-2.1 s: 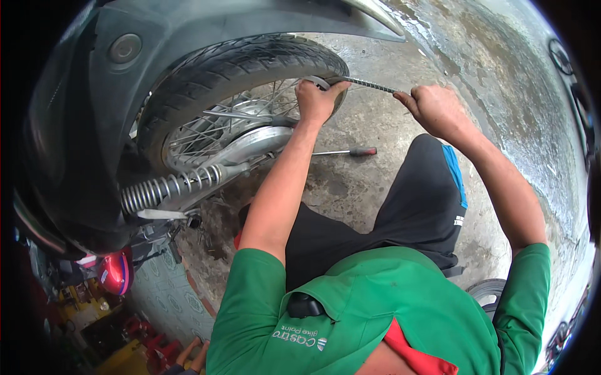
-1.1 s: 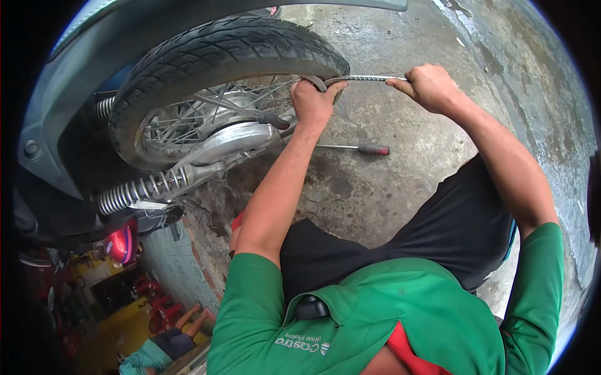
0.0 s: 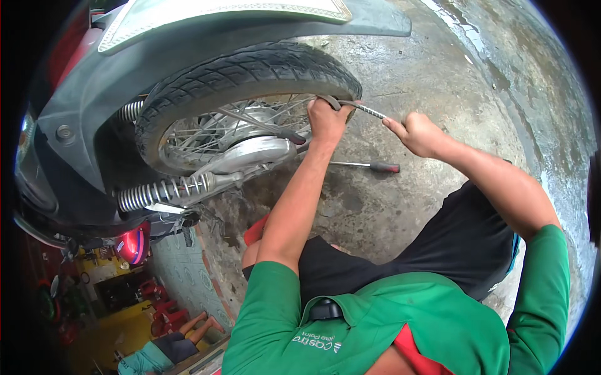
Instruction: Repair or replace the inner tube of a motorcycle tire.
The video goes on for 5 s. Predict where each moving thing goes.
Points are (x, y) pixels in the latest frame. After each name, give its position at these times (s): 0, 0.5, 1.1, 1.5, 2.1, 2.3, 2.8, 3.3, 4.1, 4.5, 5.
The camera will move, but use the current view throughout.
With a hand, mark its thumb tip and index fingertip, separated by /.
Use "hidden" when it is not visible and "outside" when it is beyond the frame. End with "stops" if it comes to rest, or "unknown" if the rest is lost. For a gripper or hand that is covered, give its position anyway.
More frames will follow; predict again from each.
ribbed steel tire lever: (377, 115) (399, 127) (351, 144) (335, 139) (315, 102) (321, 98) (360, 124) (378, 100) (400, 90) (374, 126) (356, 134)
spoked motorcycle wheel with black tire: (249, 122) (253, 124) (250, 121) (247, 121) (231, 131) (230, 134) (232, 127) (234, 126) (249, 122) (249, 121) (241, 126)
left hand: (359, 102)/(342, 97) (337, 98)/(340, 87) (315, 76)/(328, 69) (277, 74)/(303, 50) (211, 78)/(234, 45) (206, 73)/(225, 50) (282, 72)/(249, 60) (291, 72)/(267, 60) (350, 82)/(322, 81) (356, 86)/(326, 78) (350, 88)/(310, 60)
right hand: (385, 119)/(413, 134) (404, 149)/(418, 165) (335, 183)/(337, 183) (326, 176)/(323, 168) (315, 128)/(329, 127) (335, 123)/(353, 125) (397, 135)/(419, 148) (410, 125)/(428, 142) (416, 101)/(440, 108) (381, 139)/(401, 156) (333, 153)/(336, 163)

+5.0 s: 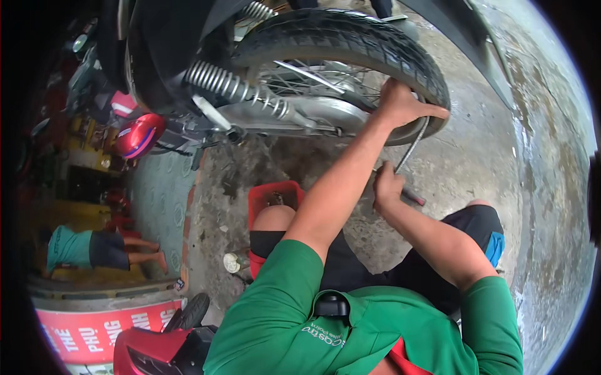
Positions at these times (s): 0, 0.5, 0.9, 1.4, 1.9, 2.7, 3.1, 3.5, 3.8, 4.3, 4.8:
ribbed steel tire lever: (408, 154) (402, 134) (418, 139) (464, 135) (445, 150) (423, 154) (403, 134) (406, 135) (409, 137) (413, 139) (438, 164)
spoked motorcycle wheel with black tire: (333, 86) (332, 86) (345, 84) (347, 85) (348, 84) (345, 82) (331, 90) (322, 94) (335, 86) (336, 93) (343, 87)
left hand: (440, 115)/(421, 76) (444, 103)/(431, 72) (422, 74)/(406, 53) (395, 58)/(341, 50) (422, 84)/(390, 65) (431, 91)/(412, 71) (434, 76)/(419, 64) (427, 88)/(396, 81) (443, 73)/(417, 62) (417, 63)/(400, 55) (430, 129)/(411, 113)
right hand: (381, 158)/(377, 169) (383, 136)/(368, 145) (411, 147)/(409, 162) (461, 152)/(456, 172) (450, 171)/(447, 190) (422, 157)/(405, 178) (381, 141)/(377, 150) (365, 139)/(359, 151) (377, 126)/(370, 132) (405, 151)/(402, 159) (440, 178)/(449, 192)

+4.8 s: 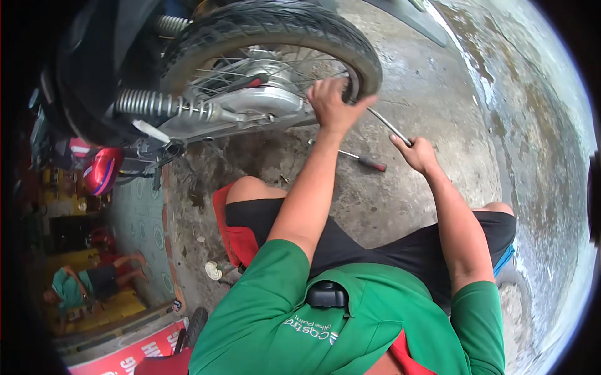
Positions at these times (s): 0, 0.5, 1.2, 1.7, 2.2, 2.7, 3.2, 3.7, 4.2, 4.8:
ribbed steel tire lever: (392, 128) (383, 125) hidden hidden (362, 129) (357, 141) (358, 129) (358, 116) (358, 90) (339, 106)
spoked motorcycle wheel with black tire: (270, 73) (273, 77) (263, 77) (256, 84) (258, 79) (266, 78) (263, 76) (264, 74) (275, 67) (265, 70)
left hand: (371, 93)/(346, 82) (372, 94)/(349, 70) (378, 72)/(340, 59) (358, 51)/(344, 49) (268, 47)/(289, 46) (232, 81)/(262, 58) (364, 61)/(347, 62) (312, 29)/(305, 38) (236, 17)/(259, 31) (280, 25)/(280, 43)
right hand: (396, 141)/(410, 154) (391, 134)/(399, 153) (340, 145)/(332, 155) (282, 163)/(276, 168) (345, 141)/(347, 148) (360, 117)/(355, 133) (352, 133)/(336, 139) (356, 136)/(340, 161) (362, 106)/(364, 114) (334, 130)/(324, 148)

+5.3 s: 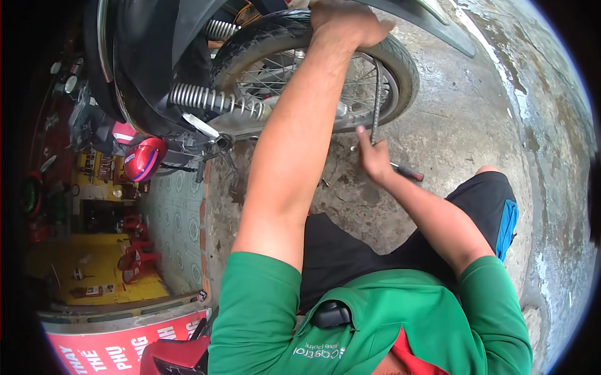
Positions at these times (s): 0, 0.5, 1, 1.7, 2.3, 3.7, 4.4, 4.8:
ribbed steel tire lever: (377, 111) (411, 101) (412, 94) (434, 111) (441, 109) hidden (414, 122) (430, 129)
spoked motorcycle wheel with black tire: (312, 80) (321, 81) (318, 76) (326, 77) (320, 79) (301, 84) (321, 79) (332, 80)
left hand: (405, 14)/outside (390, 39)/(359, 6) (358, 52)/(358, 32) (394, 71)/(393, 47) (407, 78)/(388, 71) (394, 65)/(367, 46) (357, 39)/(329, 3) (382, 71)/(375, 47)
right hand: (363, 125)/(363, 150) (418, 115)/(429, 129) (413, 104)/(426, 113) (446, 129)/(453, 137) (454, 122)/(466, 137) (349, 130)/(350, 140) (425, 144)/(430, 163) (441, 147)/(446, 168)

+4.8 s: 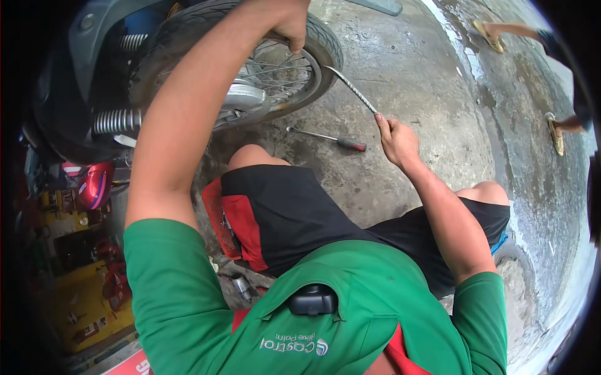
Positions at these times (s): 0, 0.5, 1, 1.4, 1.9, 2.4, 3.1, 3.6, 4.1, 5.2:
ribbed steel tire lever: (362, 97) (354, 76) (327, 107) (318, 95) (312, 86) (343, 106) (337, 90) (320, 101) hidden (258, 177)
spoked motorcycle wheel with black tire: (239, 70) (238, 71) (232, 76) (220, 76) (256, 80) (218, 90) (313, 64) (190, 77) (212, 82) (255, 63)
left hand: (292, 49)/(284, 25) (298, 45)/(286, 20) (316, 52)/(305, 26) (330, 40)/(321, 16) (294, 57)/(298, 15) (262, 39)/outside outside (272, 52)/outside (296, 66)/(255, 10) (266, 106)/(268, 113)
right hand: (375, 115)/(385, 136) (384, 96)/(407, 116) (333, 115)/(329, 135) (248, 131)/(247, 127) (304, 100)/(303, 107) (360, 116)/(369, 132) (387, 97)/(407, 115) (366, 111)/(377, 135) (284, 114)/(276, 126) (355, 29)/(353, 20)

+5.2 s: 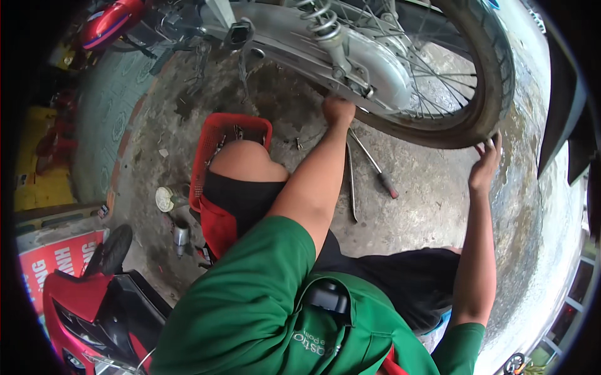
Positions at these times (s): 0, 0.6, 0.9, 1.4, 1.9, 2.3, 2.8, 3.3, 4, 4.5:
spoked motorcycle wheel with black tire: (390, 56) (389, 57) (396, 61) (408, 69) (395, 59) (397, 62) (402, 63) (397, 60) (402, 61) (407, 67)
left hand: (347, 90)/(340, 96) (347, 80)/(335, 78) (347, 87)/(335, 82) (354, 89)/(354, 90) (407, 168)/(398, 179) (401, 158)/(401, 131) (387, 148)/(391, 124) (362, 135)/(368, 120) (379, 144)/(387, 127) (374, 143)/(382, 129)
right hand: (496, 135)/(493, 121) (471, 107)/(491, 106) (466, 118)/(486, 117) (483, 101)/(500, 97) (473, 106)/(503, 106) (453, 117)/(493, 118) (443, 131)/(475, 138) (378, 170)/(391, 162) (407, 144)/(410, 135) (393, 153)/(401, 137)

